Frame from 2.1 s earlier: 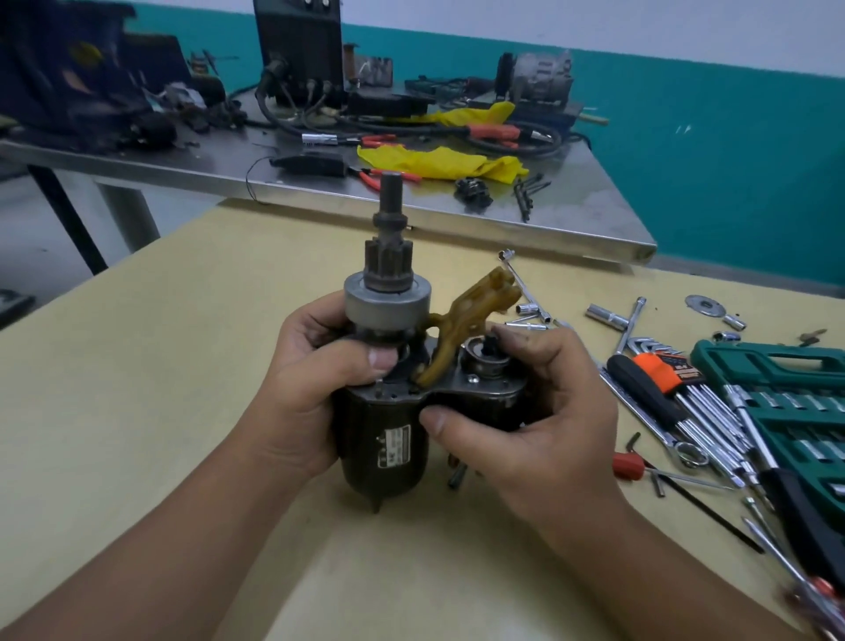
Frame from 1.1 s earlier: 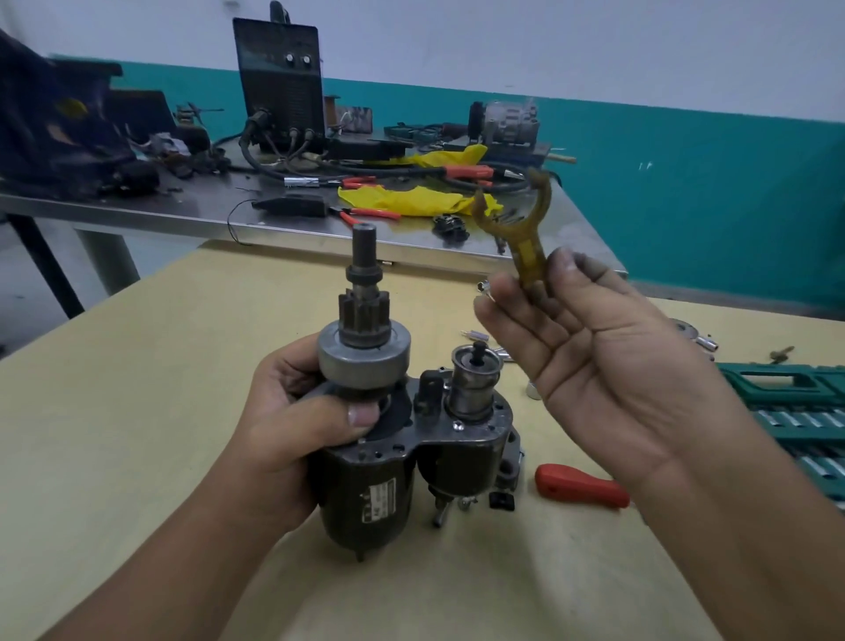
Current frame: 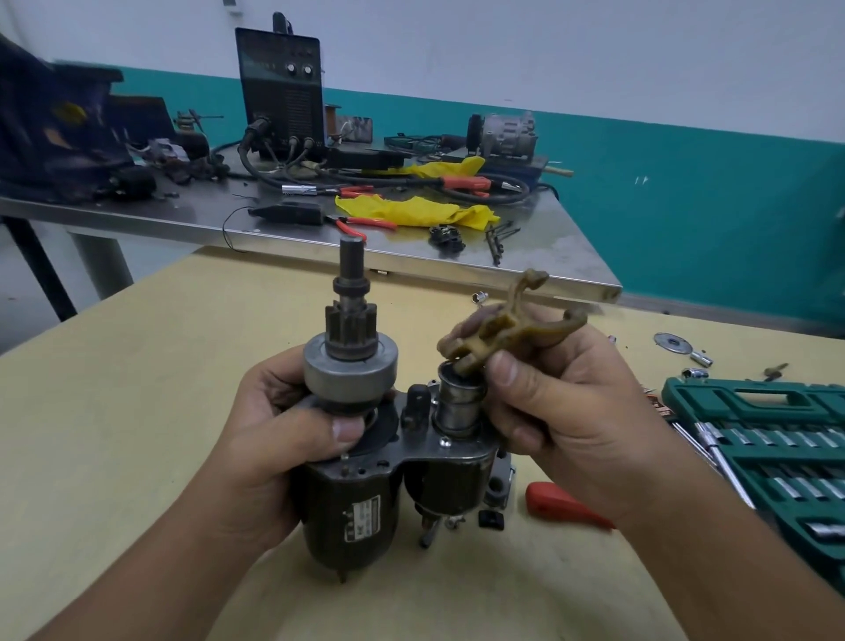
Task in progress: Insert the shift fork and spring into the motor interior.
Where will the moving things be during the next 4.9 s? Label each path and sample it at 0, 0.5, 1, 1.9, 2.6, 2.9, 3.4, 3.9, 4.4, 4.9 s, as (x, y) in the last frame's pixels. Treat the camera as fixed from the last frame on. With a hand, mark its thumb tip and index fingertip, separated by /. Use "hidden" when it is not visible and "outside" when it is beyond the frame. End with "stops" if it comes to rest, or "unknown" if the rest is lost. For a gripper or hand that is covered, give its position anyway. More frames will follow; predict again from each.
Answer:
black cylindrical motor housing: (350, 518) (347, 517) (345, 519) (347, 519) (348, 517) (346, 532) (348, 523) (402, 567) (415, 521) (422, 502)
pinion drive and solenoid assembly: (378, 402) (375, 400) (376, 401) (380, 403) (382, 401) (422, 419) (426, 409) (501, 446) (512, 411) (556, 481)
tan plastic shift fork: (515, 330) (517, 342) (538, 297) (445, 328) (508, 259) (642, 350) (612, 459) (648, 449) (625, 448) (751, 445)
metal solenoid plunger with spring: (459, 399) (460, 400) (462, 398) (460, 405) (495, 348) (604, 430) (587, 544) (609, 515) (597, 519) (682, 489)
left hand: (346, 446)/(384, 383) (345, 445)/(383, 381) (346, 445)/(383, 382) (349, 446)/(383, 384) (352, 440)/(384, 381) (402, 451)/(408, 405) (401, 415)/(415, 398) (498, 432)/(477, 417) (510, 403)/(489, 380) (541, 491)/(524, 453)
right hand: (491, 367)/(462, 338) (499, 375)/(451, 361) (525, 340)/(490, 319) (472, 366)/(430, 334) (488, 323)/(480, 284) (619, 391)/(586, 394) (580, 488)/(576, 502) (618, 463)/(610, 472) (600, 466)/(598, 474) (704, 446)/(706, 461)

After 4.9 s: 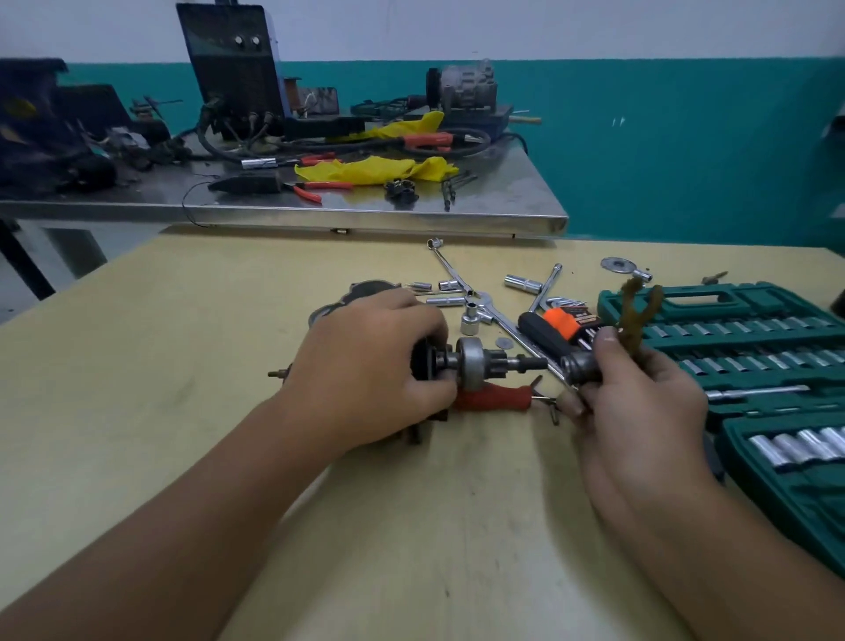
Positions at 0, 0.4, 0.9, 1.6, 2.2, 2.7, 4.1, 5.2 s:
black cylindrical motor housing: (330, 383) (329, 384) (313, 355) stops
pinion drive and solenoid assembly: (456, 363) (458, 364) (418, 316) stops
tan plastic shift fork: (634, 320) (595, 308) (567, 316) (558, 312) (535, 321) (545, 331) (520, 353) (533, 348)
metal solenoid plunger with spring: (581, 367) (543, 366) (502, 367) (479, 356) (478, 366) (448, 385) (445, 400) (461, 365)
left hand: (450, 378)/(439, 351) (470, 374)/(461, 333) (518, 387)/(523, 350) (481, 383)/(492, 308) (478, 368)/(499, 338) (452, 358)/(484, 371) (460, 356)/(482, 373) (469, 405)/(475, 364)
right hand: (599, 329)/(597, 339) (553, 324)/(559, 332) (522, 349)/(507, 341) (532, 341)/(536, 327) (536, 350)/(541, 270) (495, 371)/(557, 290) (468, 398)/(507, 306) (530, 379)/(534, 324)

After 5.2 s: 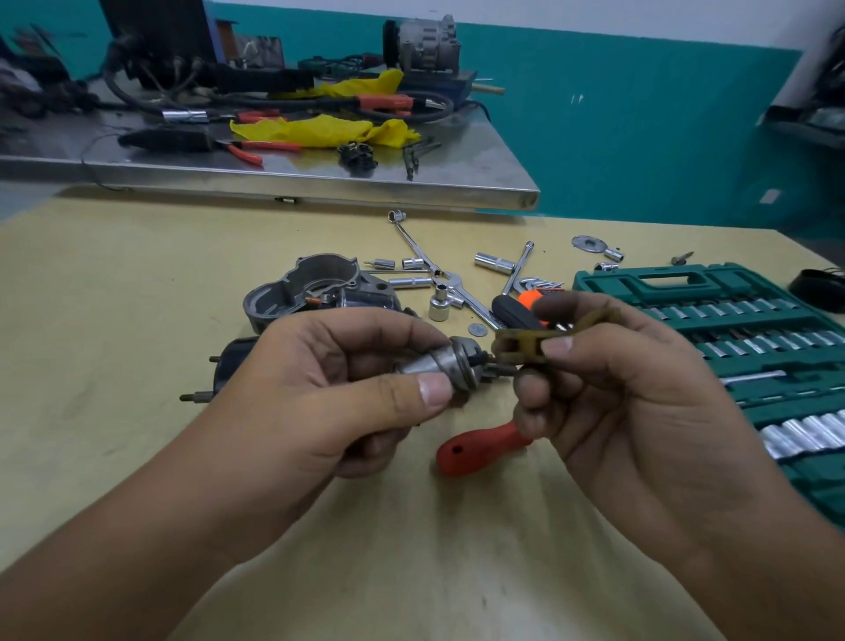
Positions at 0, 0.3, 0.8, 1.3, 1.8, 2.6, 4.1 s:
tan plastic shift fork: (531, 346) (531, 349) (548, 340) (543, 360) (563, 340) (558, 369) (536, 391)
left hand: (454, 421)/(459, 367) (438, 413)/(467, 367) (433, 422)/(466, 366) (450, 417)/(458, 366) (449, 421)/(456, 349) (459, 411)/(474, 366) (434, 407)/(453, 368)
right hand: (531, 386)/(530, 314) (524, 381)/(527, 329) (525, 376)/(556, 314) (484, 387)/(521, 360) (516, 373)/(558, 337) (459, 405)/(523, 370) (514, 349)/(554, 391)

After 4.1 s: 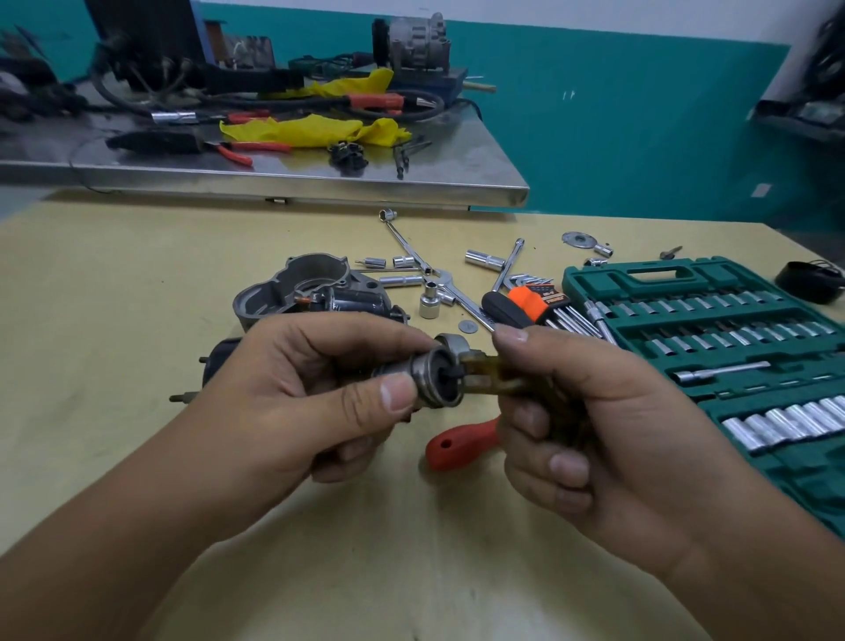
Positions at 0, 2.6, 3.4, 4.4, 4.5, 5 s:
black cylindrical motor housing: (222, 359) (222, 359) (222, 359) (287, 391) (284, 393) (295, 383)
pinion drive and solenoid assembly: (370, 305) (370, 305) (370, 305) (404, 357) (403, 357) (417, 354)
tan plastic shift fork: (518, 383) (510, 379) (528, 370) (520, 270) (519, 272) (541, 287)
metal solenoid plunger with spring: (422, 379) (412, 375) (451, 382) (513, 335) (513, 336) (529, 343)
left hand: (416, 401)/(437, 363) (406, 373)/(426, 337) (459, 406)/(474, 355) (387, 475)/(409, 293) (395, 484)/(426, 298) (393, 430)/(391, 316)
right hand: (495, 343)/(535, 383) (463, 420)/(488, 376) (462, 420)/(492, 310) (494, 341)/(496, 302) (495, 338)/(518, 281) (510, 328)/(541, 296)

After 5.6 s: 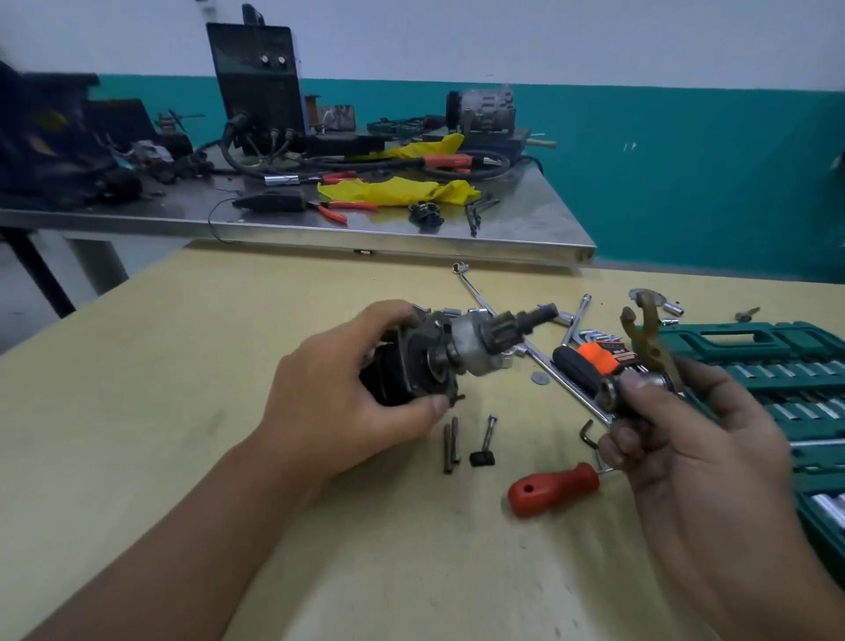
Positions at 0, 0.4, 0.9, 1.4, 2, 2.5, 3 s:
black cylindrical motor housing: (380, 377) (330, 359) (342, 365) (261, 333) (253, 366) (215, 380) (215, 380)
pinion drive and solenoid assembly: (456, 346) (408, 320) (432, 328) (416, 350) (416, 350) (439, 369) (432, 371)
tan plastic shift fork: (651, 341) (491, 310) (476, 331) (480, 367) (500, 374) (520, 423) (453, 468)
metal solenoid plunger with spring: (631, 391) (470, 350) (482, 371) (479, 393) (504, 406) (557, 478) (491, 526)
left hand: (443, 404)/(419, 323) (376, 353)/(345, 306) (408, 418)/(375, 304) (311, 355)/(283, 302) (316, 413)/(294, 306) (415, 425)/(401, 329) (413, 374)/(388, 351)
right hand: (624, 383)/(659, 359) (452, 340)/(476, 316) (466, 352)/(473, 333) (464, 372)/(467, 371) (492, 379)/(494, 381) (511, 488)/(515, 448) (471, 535)/(459, 480)

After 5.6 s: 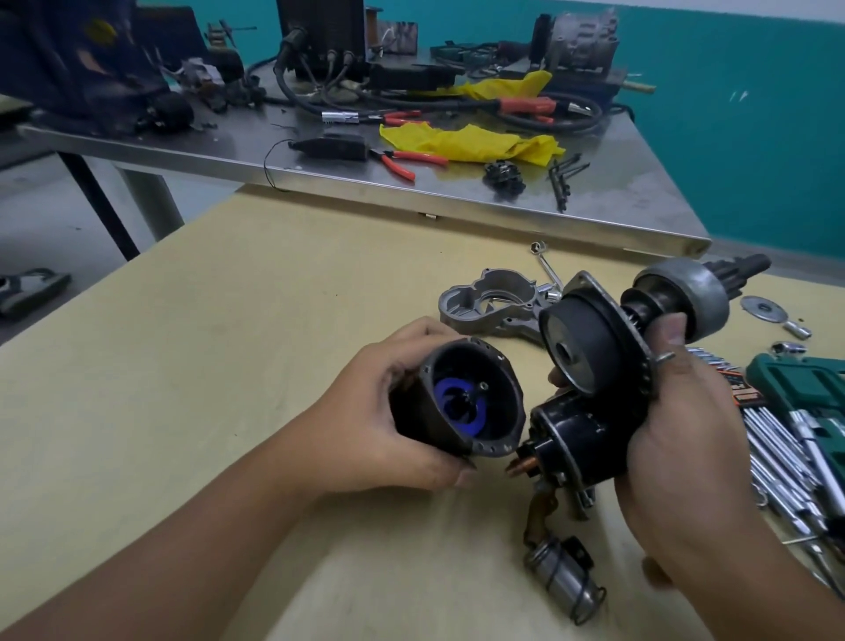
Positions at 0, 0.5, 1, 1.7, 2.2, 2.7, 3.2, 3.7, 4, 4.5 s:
black cylindrical motor housing: (456, 399) (462, 391) (466, 406) (423, 405) (392, 404) (385, 404) (398, 410) (399, 415) (403, 410) (397, 407)
pinion drive and solenoid assembly: (623, 350) (616, 362) (610, 373) (528, 383) (444, 324) (422, 316) (438, 324) (433, 326) (433, 328) (423, 315)
left hand: (468, 467)/(487, 365) (508, 442)/(476, 326) (478, 458)/(496, 352) (481, 448)/(493, 350) (428, 399)/(444, 321) (369, 296)/(419, 279) (381, 308)/(410, 297) (374, 304)/(420, 300) (374, 323)/(421, 304) (383, 327)/(408, 285)

